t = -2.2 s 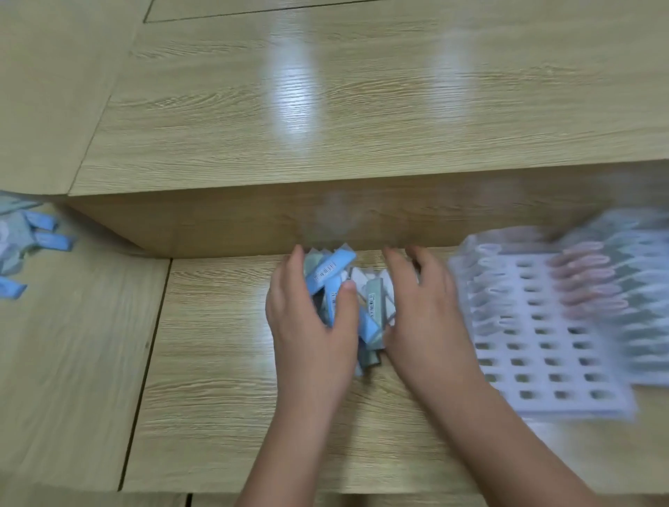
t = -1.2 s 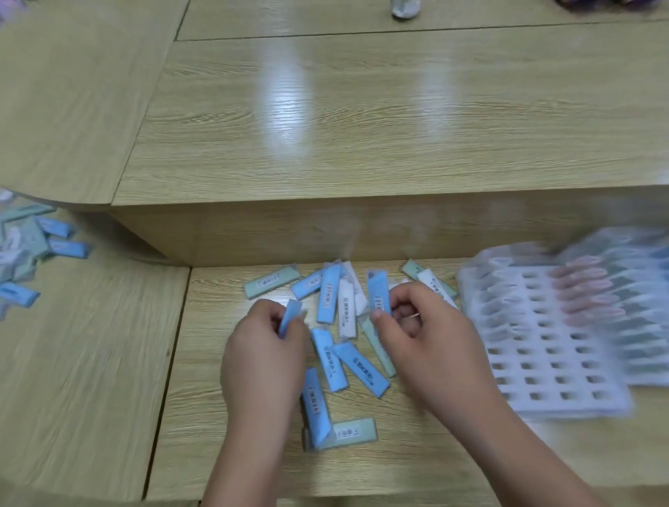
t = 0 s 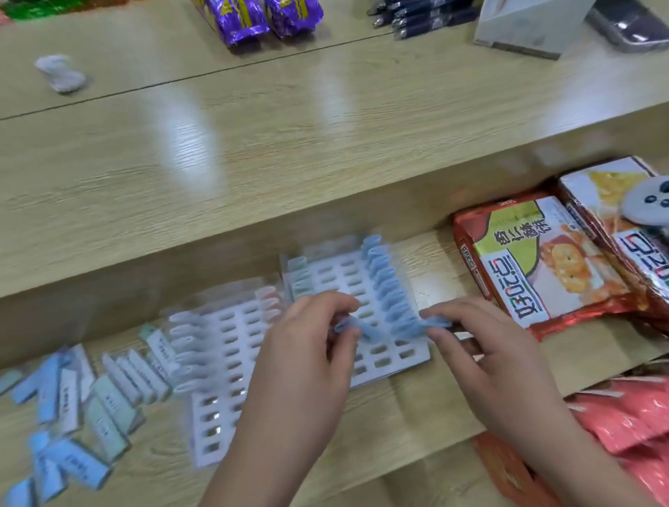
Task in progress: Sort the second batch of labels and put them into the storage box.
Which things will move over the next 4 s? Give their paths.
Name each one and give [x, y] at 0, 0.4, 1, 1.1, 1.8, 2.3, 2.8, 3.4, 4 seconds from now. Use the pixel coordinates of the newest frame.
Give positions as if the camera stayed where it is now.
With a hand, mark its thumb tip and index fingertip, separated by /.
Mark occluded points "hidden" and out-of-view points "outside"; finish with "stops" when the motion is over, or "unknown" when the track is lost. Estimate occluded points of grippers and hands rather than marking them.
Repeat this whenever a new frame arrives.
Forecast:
blue label: [358, 328] [392, 346] hidden hidden hidden hidden hidden hidden hidden
blue label: [46, 465] [46, 465] [46, 465] [46, 465] [46, 465] [44, 464] [10, 442] [113, 351] [328, 252]
blue label: [48, 388] [48, 388] [48, 388] [48, 388] [48, 388] [48, 388] [47, 362] [161, 315] [357, 239]
left hand: [356, 328]/[369, 306] [403, 349]/[404, 348] [390, 360]/[402, 350] [393, 361]/[406, 354] [150, 382]/[139, 363] [15, 445]/[7, 432] [16, 429]/outside [124, 326]/[114, 319] [337, 254]/[339, 238]
right hand: [430, 324]/[422, 317] [425, 326]/[416, 311] [431, 332]/[415, 329] [432, 333]/[415, 327] [214, 381]/[200, 367] [12, 422]/[49, 378] [36, 374]/[56, 364] [164, 310]/[141, 271] [366, 237]/[360, 223]

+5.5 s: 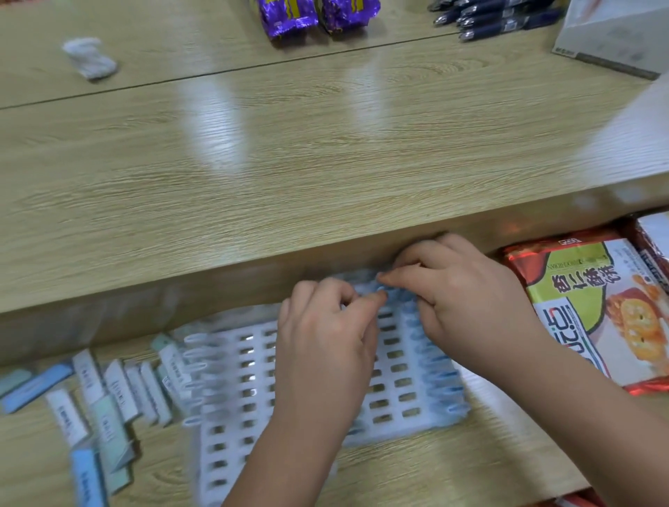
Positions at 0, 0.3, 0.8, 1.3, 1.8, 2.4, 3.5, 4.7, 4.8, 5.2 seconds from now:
blue label: [368, 294] hidden hidden hidden hidden [386, 298] stops
white label: [68, 417] [68, 417] [68, 417] [40, 403] [13, 416] [91, 407] [178, 459] hidden hidden hidden
white label: [89, 376] [89, 376] [89, 376] [86, 370] [63, 381] [222, 372] [194, 441] hidden hidden hidden
left hand: [365, 316]/[375, 299] [237, 347]/[251, 324] outside [39, 416]/[19, 380] [9, 409]/[25, 424] [99, 422]/[100, 402] [164, 475]/[176, 444] [73, 469]/[51, 447] [87, 450]/[65, 438] [101, 443]/[90, 425]
right hand: [420, 284]/[384, 278] [312, 321]/[284, 304] [36, 453]/[62, 412] [78, 382]/[101, 371] [78, 392]/[67, 356] [235, 366]/[227, 352] [211, 439]/[205, 413] [114, 462]/[106, 459] [131, 456]/[125, 449] [152, 444]/[140, 441]

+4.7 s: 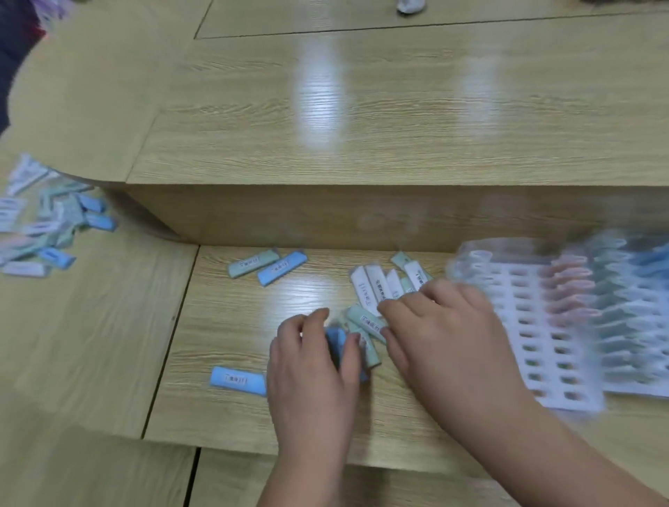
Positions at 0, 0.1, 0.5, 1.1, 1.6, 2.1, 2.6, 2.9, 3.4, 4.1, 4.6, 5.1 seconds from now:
green label: [367, 322] [367, 322] [365, 319] [378, 311] [482, 285] outside outside [656, 248] [652, 247] stops
green label: [365, 347] [365, 347] [374, 352] [355, 339] [391, 291] [628, 305] outside [657, 255] [645, 261] [634, 263] [649, 261] [649, 261]
white label: [364, 290] [364, 290] [364, 290] [364, 290] [364, 290] [364, 290] [364, 290] [364, 290] [364, 290] [364, 290] [364, 290] [332, 279]
white label: [379, 285] [379, 285] [379, 285] [379, 285] [379, 285] [379, 285] [379, 285] [379, 285] [379, 285] [379, 285] [379, 285] [360, 274]
blue label: [340, 345] [339, 341] hidden hidden hidden [346, 379] stops
left hand: [355, 335]/[328, 315] [355, 326]/[327, 314] [363, 324]/[348, 309] [376, 334]/[333, 334] [396, 300]/[398, 331] [642, 324]/outside outside [663, 260]/[665, 249] [645, 255]/[641, 243] [622, 271]/[609, 253] [388, 304]/[382, 291] [335, 284]/[328, 259]
right hand: [397, 338]/[398, 332] [394, 341]/[398, 332] [403, 339]/[401, 331] [415, 339]/[414, 332] [515, 298]/[510, 281] outside outside outside/[668, 240] outside/[651, 238] outside/[656, 263] [468, 292]/[453, 275] [354, 281]/[357, 268]

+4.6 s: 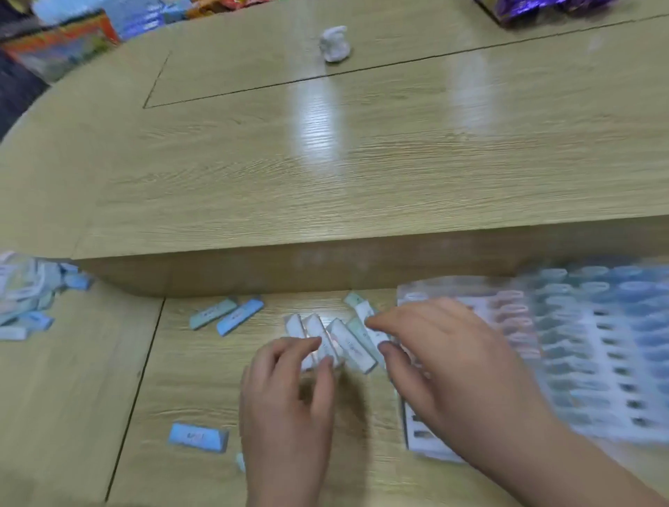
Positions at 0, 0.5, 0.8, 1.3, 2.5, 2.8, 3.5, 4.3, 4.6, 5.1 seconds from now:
white label: [298, 337] [288, 322] [272, 312] [401, 292] [427, 442] [423, 436] hidden hidden hidden hidden
white label: [320, 339] [312, 319] [290, 311] [492, 292] [438, 425] [420, 403] hidden hidden hidden hidden
green label: [212, 314] [212, 314] [212, 314] [212, 314] [212, 314] [212, 314] [212, 314] [219, 313] [286, 316] [429, 314]
white label: [351, 345] [351, 345] [351, 345] [351, 345] [351, 345] [351, 345] [351, 345] [331, 333] [342, 317] [468, 291]
left hand: [325, 355]/[319, 341] [288, 330]/[282, 304] [278, 317]/[273, 315] [408, 301]/[411, 290] [423, 451]/[428, 435] [426, 448]/[426, 434] [223, 346]/[210, 325] [208, 326]/[213, 316] [285, 336]/[282, 329] [431, 337]/[432, 320]
right hand: [387, 346]/[373, 329] [303, 327]/[307, 313] [282, 311]/[291, 310] [505, 296]/[505, 283] [453, 439]/[444, 425] [473, 436]/[431, 398] [348, 341]/[351, 328] [309, 331]/[322, 321] [324, 315]/[336, 308] [486, 286]/[488, 274]

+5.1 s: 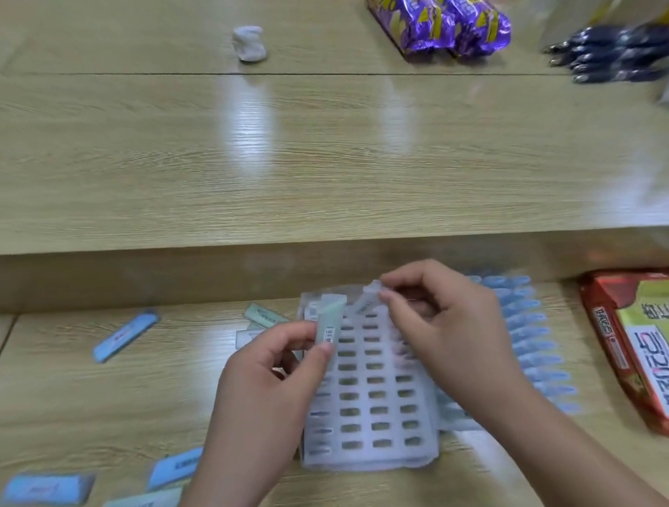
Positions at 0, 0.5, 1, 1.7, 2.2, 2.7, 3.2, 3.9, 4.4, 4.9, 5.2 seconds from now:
green label: [329, 322] [322, 325] [327, 321] [526, 289] [488, 300] hidden hidden hidden hidden [502, 305] [502, 305]
white label: [366, 298] [353, 299] [351, 303] [348, 307] stops
green label: [146, 500] [146, 500] [146, 500] [146, 500] [146, 500] [146, 500] outside [119, 419] [380, 347] [489, 328] [479, 314]
blue label: [176, 467] [176, 467] [176, 467] [176, 467] [176, 467] [176, 467] [187, 464] [234, 376] [558, 352] [596, 316] [521, 297]
left hand: [329, 346]/[330, 328] [324, 341]/[326, 327] [329, 342]/[330, 326] [468, 365]/[463, 337] [476, 381]/[454, 344] [387, 376]/[374, 337] outside/[131, 475] [109, 443]/[120, 392] [370, 365]/[378, 338] [478, 334]/[493, 304] [480, 322]/[504, 306]
right hand: [381, 293]/[382, 281] [371, 296]/[366, 287] [363, 310]/[350, 290] [531, 285]/[545, 277] [495, 307]/[482, 301] [448, 316]/[434, 307] [173, 465]/[179, 428] [216, 443]/[217, 328] [585, 357]/[586, 317] [648, 314]/[640, 300] [538, 297]/[551, 289]

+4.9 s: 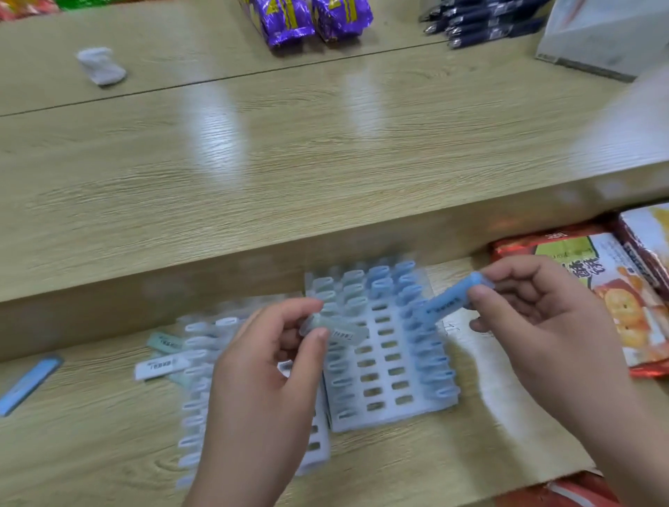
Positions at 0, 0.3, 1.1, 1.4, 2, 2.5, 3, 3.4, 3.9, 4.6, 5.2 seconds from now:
green label: [337, 329] [342, 313] [355, 306] [357, 309] hidden hidden hidden hidden hidden hidden hidden
blue label: [452, 298] [394, 286] [382, 301] [382, 300] hidden hidden hidden hidden hidden hidden hidden
blue label: [28, 385] [28, 385] [28, 385] [28, 385] [28, 385] [40, 375] [37, 381] [57, 364] [170, 365] [170, 354] [175, 350]
white label: [162, 367] [162, 367] [162, 367] [162, 367] hidden hidden [85, 370] [124, 367] [286, 336] [269, 320] [235, 332]
left hand: [325, 338]/[329, 307] [343, 322]/[352, 304] [352, 313]/[346, 313] [345, 315]/[346, 322] [177, 370]/[185, 348] [27, 412]/[14, 383] [21, 398]/[30, 375] [52, 370]/[40, 373] [166, 366]/[176, 360] [170, 354]/[172, 352] [172, 356]/[172, 348]
right hand: [483, 292]/[482, 277] [405, 285]/[410, 276] [392, 301]/[395, 300] [397, 299]/[399, 298] [252, 363]/[245, 346] [125, 363]/[147, 340] [31, 385]/[64, 378] [66, 378]/[77, 352] [268, 320]/[258, 303] [263, 325]/[256, 327] [241, 332]/[249, 325]

